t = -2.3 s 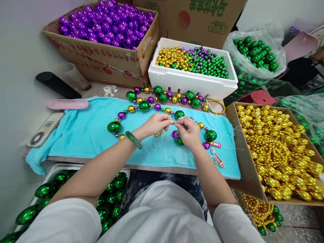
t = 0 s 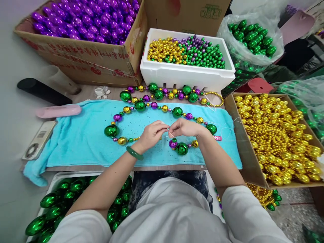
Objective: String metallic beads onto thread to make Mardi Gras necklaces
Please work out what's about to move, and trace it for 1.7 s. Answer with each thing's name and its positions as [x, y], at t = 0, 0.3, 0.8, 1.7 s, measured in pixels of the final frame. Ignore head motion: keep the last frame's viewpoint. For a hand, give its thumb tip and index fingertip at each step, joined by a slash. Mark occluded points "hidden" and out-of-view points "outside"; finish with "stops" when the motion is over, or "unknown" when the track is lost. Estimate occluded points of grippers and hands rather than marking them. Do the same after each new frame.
left hand: [165, 129]/[170, 129] [169, 134]/[173, 133] [166, 130]/[166, 134] [168, 126]/[163, 128]
right hand: [172, 137]/[171, 139] [171, 135]/[171, 135] [172, 129]/[170, 133] [166, 136]/[164, 138]

